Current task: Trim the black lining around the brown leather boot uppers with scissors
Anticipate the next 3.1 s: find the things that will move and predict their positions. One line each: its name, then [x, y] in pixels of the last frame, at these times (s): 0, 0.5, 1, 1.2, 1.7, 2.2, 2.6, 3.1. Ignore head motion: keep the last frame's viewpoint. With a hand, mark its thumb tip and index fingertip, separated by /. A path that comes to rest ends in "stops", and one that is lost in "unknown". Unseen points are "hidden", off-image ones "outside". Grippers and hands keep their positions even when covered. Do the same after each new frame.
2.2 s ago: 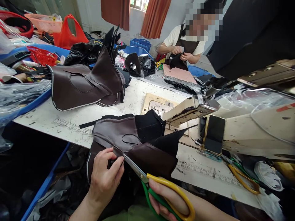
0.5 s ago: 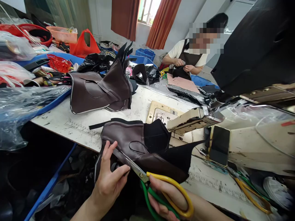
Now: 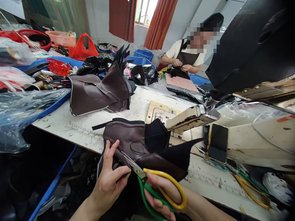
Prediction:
scissors with yellow and green handles: [147, 180] [147, 179] [139, 174] [143, 179] [162, 202] [179, 218] [170, 208] outside
brown leather boot upper with black lining: [139, 151] [139, 151] [139, 149] [139, 150] [155, 171] [173, 189] [180, 193] [174, 186]
left hand: [122, 171]/[129, 173] [121, 171]/[127, 174] [121, 174]/[124, 176] [107, 160]/[107, 144] [134, 190]/[126, 158] [147, 205]/[139, 167] [162, 218]/[160, 174] [155, 197]/[146, 153]
right hand: [144, 169]/[152, 205] [144, 167]/[151, 203] [137, 162]/[142, 197] [145, 166]/[151, 207] [172, 189]/outside [188, 207]/outside [162, 185]/outside outside

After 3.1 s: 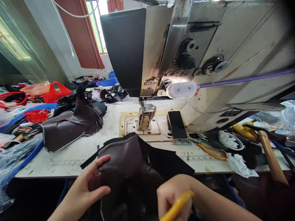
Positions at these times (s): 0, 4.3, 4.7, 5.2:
scissors with yellow and green handles: [173, 210] [148, 203] [146, 207] [143, 199]
brown leather boot upper with black lining: [131, 171] [91, 156] [98, 156] [99, 155]
left hand: [112, 183]/[110, 156] [131, 161]/[138, 156] [132, 160]/[138, 157] [132, 159]/[135, 156]
right hand: outside [156, 192]/outside [156, 196]/outside [152, 188]/outside

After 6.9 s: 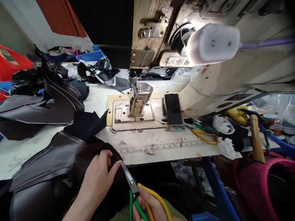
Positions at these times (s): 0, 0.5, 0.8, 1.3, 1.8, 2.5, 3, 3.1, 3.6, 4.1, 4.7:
scissors with yellow and green handles: [136, 194] [136, 197] [137, 190] [136, 184] [143, 194] [140, 192] [138, 187] [137, 186] [140, 190] [138, 189] [136, 188]
brown leather boot upper with black lining: [69, 158] [76, 157] [77, 157] [78, 160] [78, 160] [77, 159] [78, 158] [77, 158] [79, 157] stops
left hand: [118, 160]/[113, 163] [123, 171]/[123, 177] [123, 173]/[123, 178] [122, 185]/[119, 192] [111, 156]/[116, 148] [109, 156]/[118, 154] [111, 156]/[113, 157] [111, 156]/[113, 157] [117, 158]/[118, 158] [113, 159]/[118, 158] [120, 159]/[117, 163]
right hand: [140, 182]/outside [140, 186]/outside [140, 176]/[141, 217] [136, 169]/[136, 203] [144, 178]/outside [143, 175]/outside [140, 173]/[143, 212] [140, 172]/[142, 210] [141, 178]/[144, 215] [141, 177]/[143, 215] [135, 176]/[137, 210]

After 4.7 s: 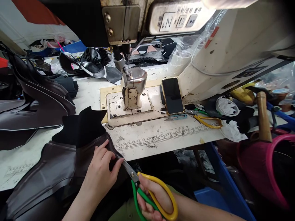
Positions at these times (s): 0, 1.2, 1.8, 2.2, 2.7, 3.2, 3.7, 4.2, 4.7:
scissors with yellow and green handles: [139, 184] [130, 178] [128, 182] [126, 176] [122, 172] [122, 171] [144, 168] [142, 167] [160, 154]
brown leather boot upper with black lining: [74, 163] [72, 159] [74, 161] [72, 161] [71, 162] [71, 164] [72, 167] [74, 174] [118, 160]
left hand: [119, 157]/[116, 162] [115, 153]/[109, 156] [113, 156]/[114, 161] [113, 156]/[113, 163] [112, 161]/[113, 170] [112, 173]/[111, 181] [106, 182]/[109, 183] [99, 187]/[107, 179] [129, 145]/[134, 142]
right hand: [137, 171]/[142, 206] [133, 169]/[132, 203] [133, 173]/[124, 210] [131, 170]/[123, 203] [127, 166]/[116, 197] [128, 163]/[119, 193] [144, 170]/[136, 183] [127, 185]/[132, 174] unknown

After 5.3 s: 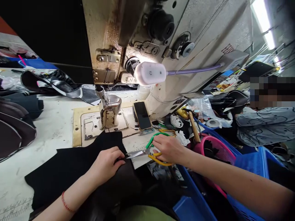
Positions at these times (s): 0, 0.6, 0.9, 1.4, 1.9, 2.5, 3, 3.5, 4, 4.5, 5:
scissors with yellow and green handles: [150, 151] [149, 146] [149, 148] [145, 149] [139, 154] [132, 157] [131, 161] [128, 161] [124, 164] [136, 152] [139, 154]
brown leather boot upper with black lining: [94, 181] [95, 179] [96, 176] [93, 179] [91, 181] [89, 181] [86, 182] [84, 183] [82, 185] [85, 182] [89, 184]
left hand: [122, 159]/[123, 160] [125, 156]/[126, 159] [127, 155]/[125, 158] [126, 156]/[126, 158] [126, 154]/[124, 156] [123, 147]/[121, 149] [122, 145]/[120, 147] [121, 144]/[119, 147] [118, 141]/[117, 143] [118, 138]/[116, 141] [124, 143]/[119, 144]
right hand: [155, 149]/[156, 147] [152, 143]/[153, 141] [153, 147]/[153, 144] [147, 151]/[149, 146] [144, 153]/[144, 149] [138, 155]/[136, 153] [139, 160]/[136, 156] [136, 160]/[133, 155] [133, 163]/[132, 161] [143, 153]/[140, 151] [146, 152]/[144, 149]

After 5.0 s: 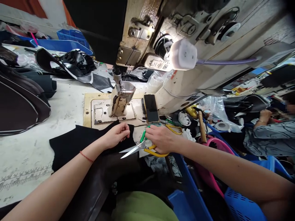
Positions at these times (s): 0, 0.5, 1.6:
scissors with yellow and green handles: [145, 145] [140, 147] [141, 151]
right hand: [153, 144]/[151, 141] [148, 144]/[145, 142] [149, 153]/[147, 151]

